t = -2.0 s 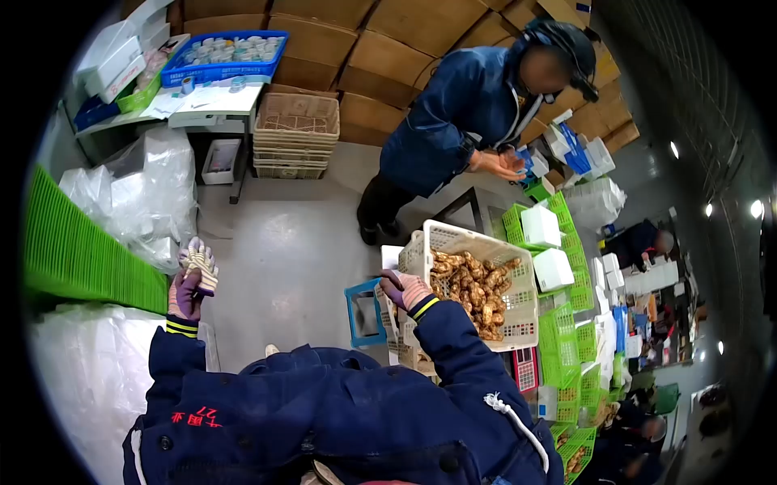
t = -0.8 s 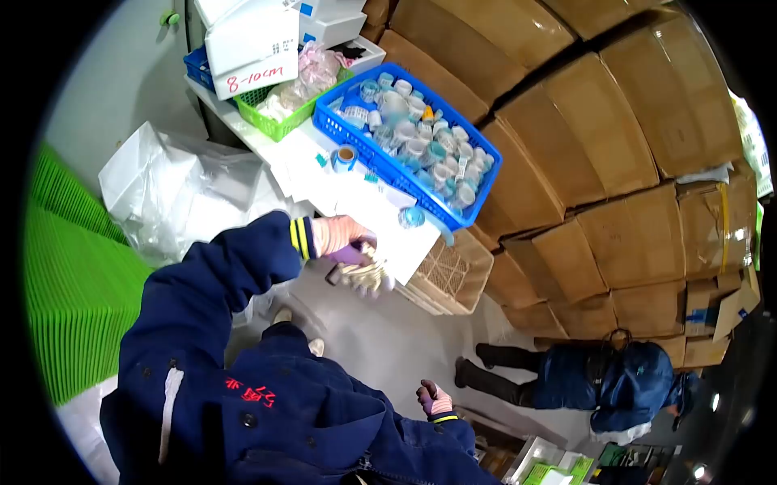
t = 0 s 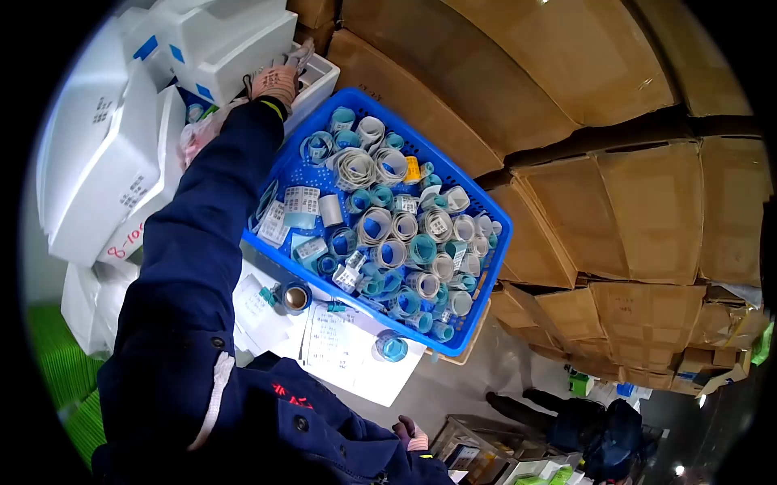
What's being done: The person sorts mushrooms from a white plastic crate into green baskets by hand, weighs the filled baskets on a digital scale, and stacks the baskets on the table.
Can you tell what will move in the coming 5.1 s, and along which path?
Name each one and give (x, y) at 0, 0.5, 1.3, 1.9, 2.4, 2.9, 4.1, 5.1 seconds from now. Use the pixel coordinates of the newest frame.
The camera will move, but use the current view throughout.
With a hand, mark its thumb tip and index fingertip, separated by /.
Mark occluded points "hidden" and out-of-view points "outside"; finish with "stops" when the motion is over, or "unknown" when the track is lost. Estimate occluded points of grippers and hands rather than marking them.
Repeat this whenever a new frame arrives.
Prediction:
left hand: (290, 72)/(288, 61) (308, 70)/(299, 68) outside outside outside outside outside outside
right hand: (398, 426)/(398, 420) (394, 437)/(394, 431) outside outside outside outside outside outside

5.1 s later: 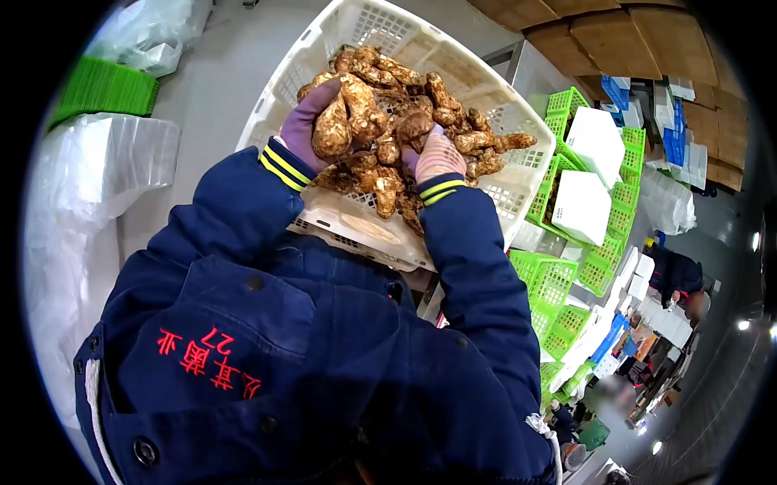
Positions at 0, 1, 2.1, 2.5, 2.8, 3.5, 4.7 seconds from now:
handful of brown mushrooms: (347, 116) (485, 243) hidden hidden hidden hidden hidden
brown mushroom: (415, 126) (527, 248) hidden hidden hidden hidden hidden
handful of brown mushrooms: hidden hidden hidden (447, 173) (382, 175) (371, 173) (400, 130)
left hand: (327, 85)/(361, 80) (500, 234)/(513, 226) (402, 123)/(412, 117) (383, 137)/(391, 138) (391, 141)/(405, 148) (387, 139)/(400, 143) (382, 128)/(413, 124)
right hand: (411, 155)/(437, 131) (500, 270)/(524, 232) (500, 231)/(505, 212) (445, 196)/(453, 183) (456, 183)/(462, 176) (454, 150)/(448, 156) (508, 134)/(515, 128)

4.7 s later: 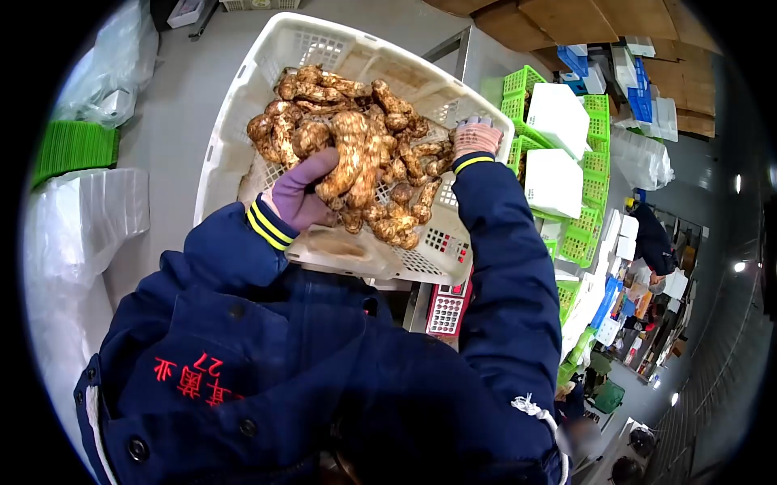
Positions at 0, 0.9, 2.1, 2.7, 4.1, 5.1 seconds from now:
handful of brown mushrooms: (345, 154) (523, 276) hidden hidden hidden hidden
handful of brown mushrooms: hidden hidden hidden (350, 209) (347, 189) (344, 189)
left hand: (326, 157)/(357, 144) (516, 287)/(530, 267) (342, 176)/(347, 162) (351, 173)/(361, 181) (338, 171)/(359, 167) (332, 150)/(359, 143)
right hand: (464, 127)/(470, 119) (526, 293)/(525, 277) (424, 197)/(434, 188) (381, 180)/(395, 166) (400, 157)/(401, 145) (400, 135)/(410, 125)

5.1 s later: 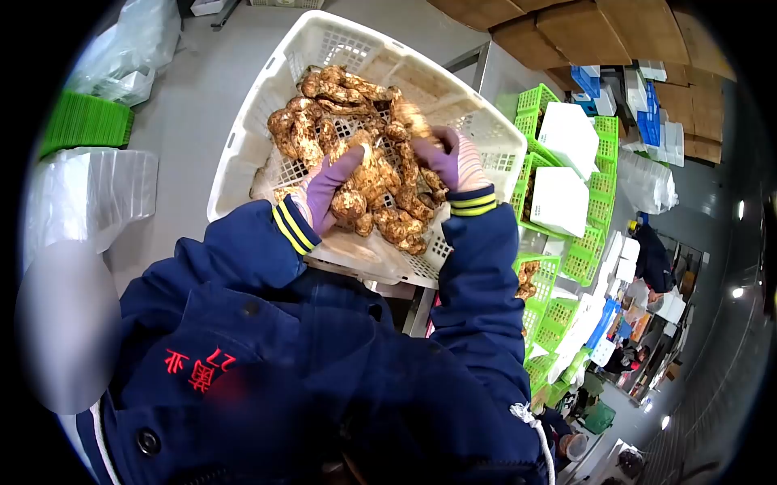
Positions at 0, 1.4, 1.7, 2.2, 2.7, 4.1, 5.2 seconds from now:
handful of brown mushrooms: (363, 188) (529, 332) hidden hidden hidden hidden hidden
brown mushroom: (414, 122) (516, 335) hidden hidden hidden hidden hidden
handful of brown mushrooms: hidden hidden hidden (415, 140) (397, 112) (324, 170) (262, 119)
left hand: (356, 148)/(381, 145) (550, 324)/(539, 308) (507, 229)/(510, 219) (335, 155)/(345, 149) (338, 161)/(343, 156) (352, 192)/(377, 168) (233, 112)/(276, 90)
right hand: (419, 142)/(428, 133) (532, 340)/(532, 332) (554, 336)/(556, 330) (484, 192)/(491, 174) (385, 142)/(403, 127) (343, 111)/(375, 101) (392, 133)/(391, 123)

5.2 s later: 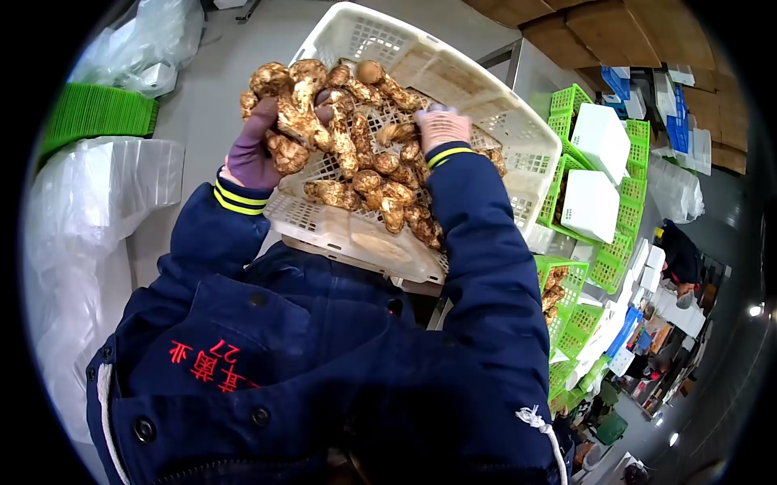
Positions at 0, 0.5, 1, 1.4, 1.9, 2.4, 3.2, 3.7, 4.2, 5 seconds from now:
handful of brown mushrooms: (293, 112) (288, 109) (368, 139) (574, 286) (580, 352) hidden hidden hidden hidden hidden
thick-stemmed brown mushroom: hidden (422, 159) (469, 187) (544, 279) (552, 354) (556, 335) (546, 317) (541, 311) (531, 307) hidden
left hand: (261, 104)/(307, 82) (275, 108)/(315, 89) (327, 112)/(360, 101) (538, 225)/(540, 230) (580, 329)/(581, 305) (567, 323)/(567, 315) (556, 301)/(559, 297) (552, 284)/(546, 292) (545, 291)/(545, 285) (501, 217)/(510, 208)
right hand: (426, 129)/(424, 119) (419, 164)/(425, 147) (473, 189)/(473, 171) (526, 290)/(550, 281) (544, 355)/(558, 357) (548, 338)/(564, 332) (538, 322)/(555, 317) (539, 321)/(550, 312) (523, 317)/(534, 302) (565, 332)/(570, 326)

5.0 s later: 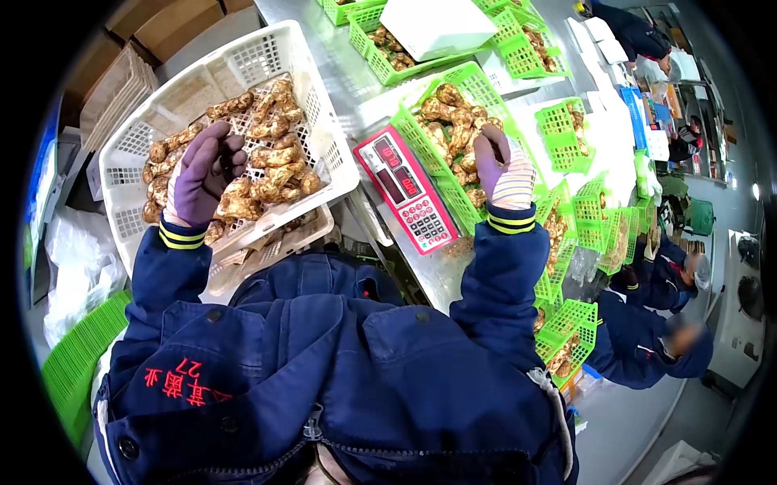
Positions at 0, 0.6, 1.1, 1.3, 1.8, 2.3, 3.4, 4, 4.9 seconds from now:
green plastic basket: (465, 143) (465, 143) (465, 143) (465, 143) (465, 143) (465, 143) (595, 356) (576, 389) (576, 389)
long brown mushroom: hidden (439, 125) (434, 130) (436, 130) (268, 152) hidden hidden hidden hidden
left hand: (206, 145)/(226, 125) (200, 165)/(217, 150) (202, 162)/(221, 149) (203, 161)/(222, 150) (188, 159)/(196, 153) (181, 164)/(182, 148) (328, 160)/(336, 146) (483, 411)/(499, 413) (519, 448)/(523, 445)
right hand: (481, 142)/(485, 131) (427, 140)/(434, 122) (426, 133)/(429, 132) (435, 134)/(437, 126) (282, 168)/(284, 140) (377, 218)/(384, 199) (561, 401)/(580, 399) (549, 470)/(563, 471) (483, 478)/(488, 478)

